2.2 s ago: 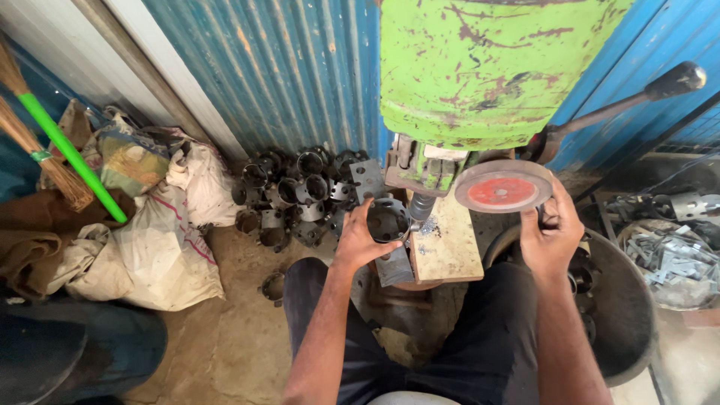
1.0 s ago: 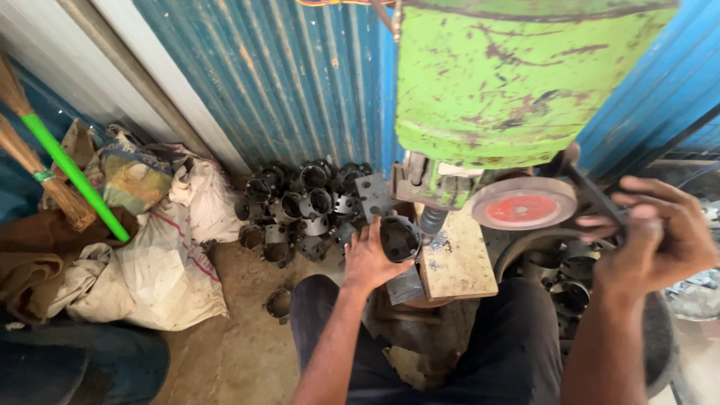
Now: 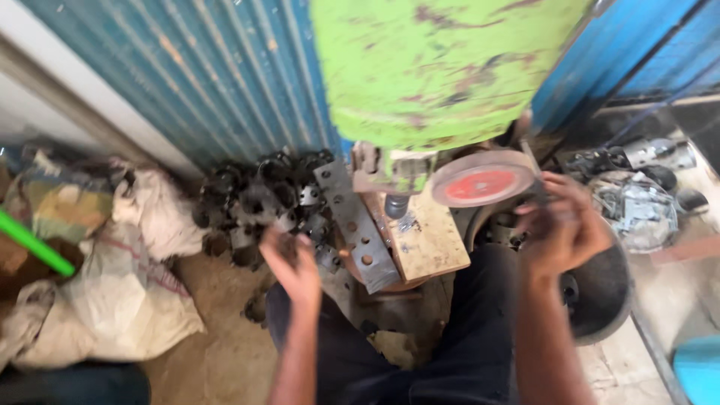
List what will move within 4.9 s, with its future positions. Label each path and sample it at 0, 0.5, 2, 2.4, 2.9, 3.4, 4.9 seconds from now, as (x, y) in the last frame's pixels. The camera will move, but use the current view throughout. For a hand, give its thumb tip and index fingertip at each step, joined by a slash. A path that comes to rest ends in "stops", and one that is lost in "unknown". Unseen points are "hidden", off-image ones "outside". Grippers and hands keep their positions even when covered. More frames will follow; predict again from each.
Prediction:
perforated metal ring clamp: hidden hidden (438, 256) (424, 248) (425, 247) (361, 266) (365, 230)
drill press feed lever with black knobs: (529, 158) (498, 160) (520, 164) (522, 154) (525, 154) (524, 143) (524, 146)
left hand: (301, 231)/(274, 219) (495, 238)/(503, 210) (558, 261)/(517, 206) (559, 253)/(519, 196) (443, 294)/(444, 258) (330, 262)/(333, 256) (377, 254)/(347, 201)
right hand: (565, 203)/(555, 183) (561, 278)/(561, 223) (455, 281)/(466, 259) (544, 217)/(547, 194) (539, 225)/(544, 186) (548, 216)/(537, 199) (548, 194)/(541, 166)

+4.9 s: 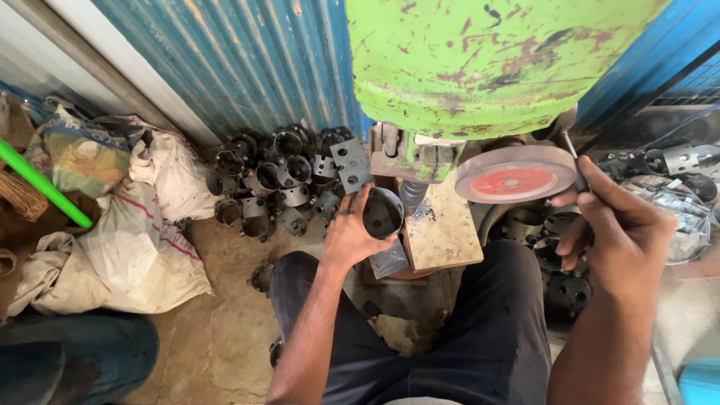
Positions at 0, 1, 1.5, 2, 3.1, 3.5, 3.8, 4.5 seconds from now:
drill press feed lever with black knobs: (566, 141) (570, 136) (567, 117) (565, 109) (561, 102) stops
left hand: (390, 239)/(365, 181) (392, 238)/(366, 181) (394, 237)/(354, 182) (388, 233)/(352, 196) (389, 231)/(351, 195) (390, 233)/(351, 197) (391, 230)/(349, 193) (390, 237)/(348, 190)
right hand: (585, 196)/(581, 163) (597, 192)/(586, 159) (558, 178)/(566, 187) (550, 171)/(545, 156) (547, 173)/(543, 151) (547, 175)/(546, 153) (547, 175)/(558, 142) (546, 174)/(556, 144)

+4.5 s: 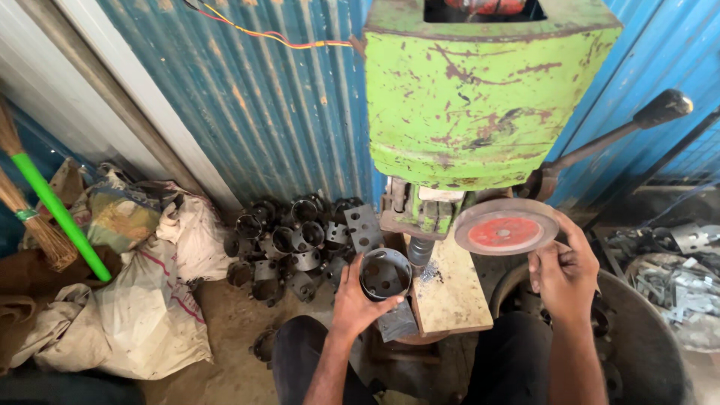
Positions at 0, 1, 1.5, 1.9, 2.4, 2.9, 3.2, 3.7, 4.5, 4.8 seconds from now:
drill press feed lever with black knobs: (548, 178) (551, 182) (552, 182) (550, 180) (544, 178) (546, 182) (560, 198) (560, 202) (555, 193) (555, 193)
right hand: (543, 240)/(550, 214) (550, 235)/(541, 219) (548, 238)/(536, 227) (549, 239)/(542, 218) (543, 235)/(541, 214) (555, 248)/(557, 223) (622, 252)/(626, 209) (620, 237)/(617, 212) (563, 247)/(558, 205) (564, 244)/(557, 205)

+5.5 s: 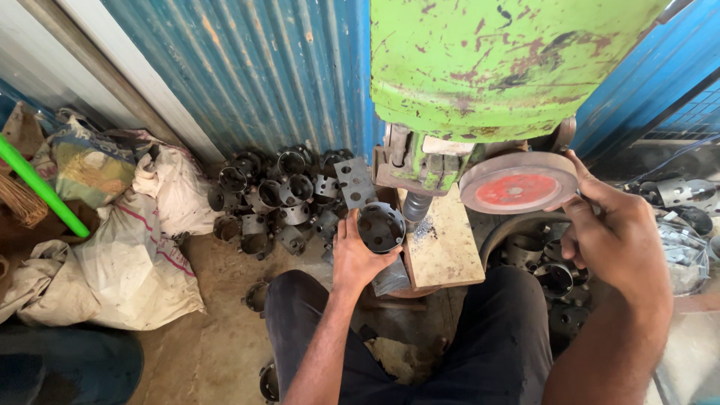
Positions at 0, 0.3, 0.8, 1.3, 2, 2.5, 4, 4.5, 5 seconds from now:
right hand: (569, 197)/(554, 194) (572, 199)/(556, 193) (555, 201)/(540, 196) (550, 200)/(535, 192) (547, 201)/(533, 197) (549, 198)/(534, 198) (545, 197)/(530, 197) (546, 204)/(530, 196) (552, 198)/(532, 205)

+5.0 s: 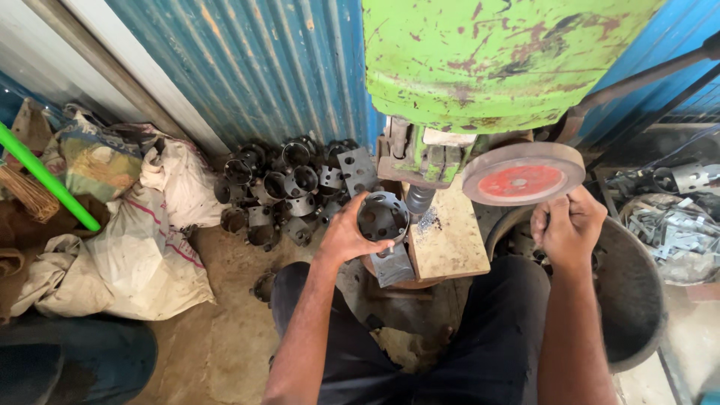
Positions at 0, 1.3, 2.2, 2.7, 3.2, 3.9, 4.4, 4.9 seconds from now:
drill press feed lever with black knobs: (571, 124) (592, 144) (583, 141) (580, 138) (576, 130) (579, 122) stops
left hand: (391, 244)/(366, 190) (396, 232)/(340, 191) (400, 243)/(361, 192) (398, 242)/(363, 191) (399, 244)/(361, 193) (393, 246)/(362, 191) (397, 240)/(363, 187) (398, 234)/(366, 182)
right hand: (560, 186)/(539, 193) (698, 167)/(650, 162) (629, 182)/(608, 162) (622, 187)/(604, 170) (559, 207)/(565, 179) (564, 181)/(540, 200) stops

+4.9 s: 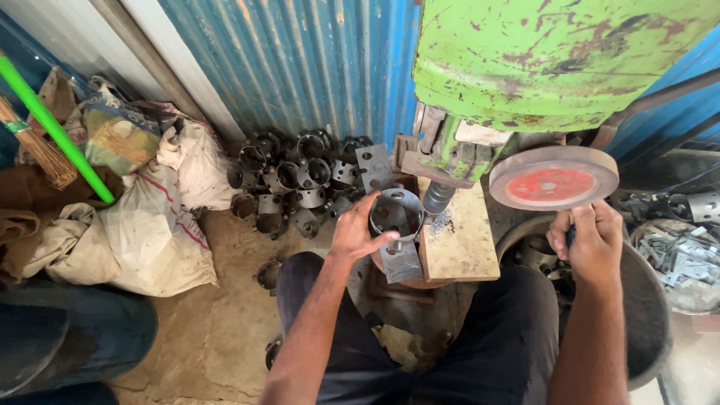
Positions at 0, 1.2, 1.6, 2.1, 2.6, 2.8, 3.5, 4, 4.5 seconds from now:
drill press feed lever with black knobs: (605, 133) (588, 125) (587, 128) (594, 126) (590, 127) (589, 126) (601, 130) (613, 141) (605, 143)
right hand: (582, 197)/(559, 207) (571, 195)/(550, 208) (569, 194)/(548, 209) (573, 195)/(550, 208) (572, 192)/(546, 198) (572, 189)/(547, 199) (638, 223)/(652, 191) outside/(679, 161) (676, 187)/(637, 179)

